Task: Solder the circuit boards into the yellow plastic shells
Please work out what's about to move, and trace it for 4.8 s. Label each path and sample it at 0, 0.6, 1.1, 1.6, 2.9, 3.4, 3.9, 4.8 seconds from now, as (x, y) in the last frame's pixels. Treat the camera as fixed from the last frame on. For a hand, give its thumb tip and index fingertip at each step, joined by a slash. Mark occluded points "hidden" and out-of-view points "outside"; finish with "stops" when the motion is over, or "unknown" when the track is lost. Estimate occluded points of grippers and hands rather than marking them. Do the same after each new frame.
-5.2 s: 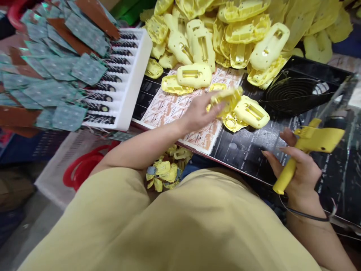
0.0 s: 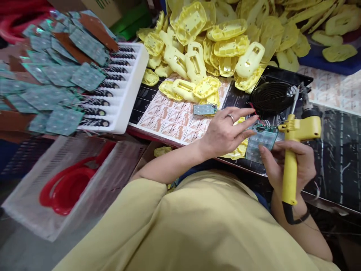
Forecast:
yellow soldering gun: (294, 135) (264, 138) (274, 147) hidden (274, 172) (267, 170) (279, 166) (282, 160)
circuit board with wires: (261, 144) (208, 138) (202, 137) (198, 137) (196, 138) (196, 137) (198, 136) (204, 142)
left hand: (256, 132)/(258, 123) (238, 103)/(234, 115) (223, 145)/(225, 149) (225, 145)/(225, 149) (226, 142)/(227, 144) (226, 142)/(225, 146) (226, 142)/(224, 147) (212, 99)/(210, 99)
right hand: (257, 146)/(272, 148) (240, 159)/(247, 147) (244, 160)/(251, 155) unknown

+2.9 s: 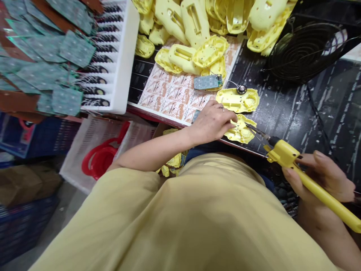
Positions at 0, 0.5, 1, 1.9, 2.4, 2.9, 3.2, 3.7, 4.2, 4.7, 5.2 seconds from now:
yellow soldering gun: (286, 156) (278, 153) (294, 150) (300, 142) (307, 142) (301, 120) (302, 119) (289, 128) (278, 129) (290, 130) (280, 138)
yellow plastic shell: (237, 99) (237, 99) (237, 99) (237, 99) (237, 99) (237, 99) (237, 99) (247, 103) stops
circuit board with wires: (196, 117) (196, 116) (198, 114) (205, 121) stops
circuit board with wires: (208, 82) (208, 82) (208, 82) (215, 83) (218, 76) hidden hidden hidden hidden hidden hidden
left hand: (231, 122)/(232, 124) (232, 122)/(230, 126) (232, 122)/(229, 127) (216, 69)/(214, 70) (221, 39)/(227, 44) (231, 96)/(234, 100) (237, 101)/(238, 106) (234, 104)/(236, 109) (232, 104)/(234, 109) (233, 104)/(234, 109) (232, 109)/(232, 112)
right hand: (284, 163)/(295, 156) (273, 160)/(279, 162) (283, 159)/(293, 160) (292, 150)/(314, 144) (302, 150)/(325, 143) (295, 130)/(332, 114) (294, 128)/(330, 112) (283, 137)/(293, 134) (270, 135)/(281, 139) (285, 140)/(295, 133) (274, 145)/(284, 141)

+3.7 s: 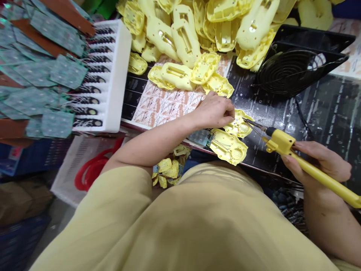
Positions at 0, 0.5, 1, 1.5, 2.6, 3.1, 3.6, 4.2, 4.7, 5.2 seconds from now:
yellow soldering gun: (282, 144) (271, 144) (283, 144) (274, 152) hidden (272, 150) (286, 148) (305, 144) (314, 145) (324, 152)
yellow plastic shell: (228, 147) (228, 147) (228, 147) (228, 147) (228, 147) (228, 147) (228, 147) (228, 147) (212, 159) hidden
yellow plastic shell: (239, 123) (240, 123) (239, 124) (239, 124) (239, 124) (240, 124) (239, 125) (239, 126) (198, 133) hidden
circuit board with wires: (200, 138) (200, 138) (200, 138) (200, 138) (200, 138) (200, 138) (200, 138) (200, 138) (177, 140) hidden
left hand: (228, 118)/(231, 122) (227, 118)/(229, 122) (227, 118)/(228, 123) (227, 122)/(227, 125) (226, 122)/(228, 124) (226, 122)/(228, 124) (224, 121)/(227, 124) (226, 120)/(227, 122) (218, 162)/(227, 143) (202, 95)/(219, 70)
right hand: (276, 151)/(285, 149) (264, 149)/(275, 154) (279, 154)/(288, 148) (269, 159)/(278, 155) unknown

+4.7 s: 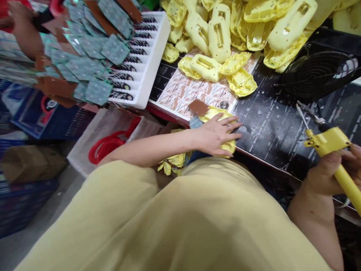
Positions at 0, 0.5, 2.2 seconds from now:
yellow soldering gun: (331, 145) (342, 147) (293, 134)
circuit board with wires: (198, 108) hidden (144, 150)
yellow plastic shell: (235, 63) (237, 62) (261, 134)
left hand: (228, 153)/(240, 137) (223, 89)/(244, 68) (117, 98)/(124, 102)
right hand: (326, 154)/(352, 148) (317, 172)/outside (263, 146)/(273, 126)

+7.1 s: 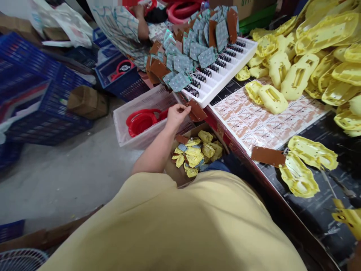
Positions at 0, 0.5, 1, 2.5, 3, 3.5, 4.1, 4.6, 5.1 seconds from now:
yellow soldering gun: hidden hidden hidden outside outside outside (359, 165) outside (357, 238)
yellow plastic shell: (313, 153) (313, 153) (313, 153) (313, 153) (313, 153) (313, 153) (313, 153) (319, 172) (319, 172)
circuit board with wires: (196, 111) (191, 114) (273, 114) outside outside (349, 173) (271, 131) hidden hidden
left hand: (193, 108)/(186, 110) (195, 104)/(186, 104) (284, 100)/(280, 99) (344, 147)/(318, 154) (335, 148)/(328, 151) outside (321, 130)/(323, 137) (308, 157)/(306, 163) (309, 161)/(303, 166)

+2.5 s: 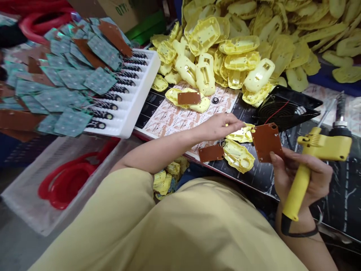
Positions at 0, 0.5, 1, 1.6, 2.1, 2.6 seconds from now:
yellow soldering gun: (317, 151) (319, 154) (302, 156) (267, 131) (297, 158) (287, 180)
yellow plastic shell: (241, 133) (241, 133) (241, 133) (241, 133) (253, 145) (253, 145)
circuit board with wires: (267, 142) (270, 146) (258, 146) (207, 131) hidden hidden
left hand: (250, 126)/(242, 135) (246, 128)/(244, 132) (275, 128)/(262, 124) (237, 116)/(241, 119) (243, 137)/(245, 141) (244, 139)/(244, 144)
right hand: (266, 155)/(287, 156) (269, 159)/(289, 161) (258, 159)/(272, 161) (250, 144)/(248, 138) (267, 166)/(268, 163) (273, 189)/(286, 182)

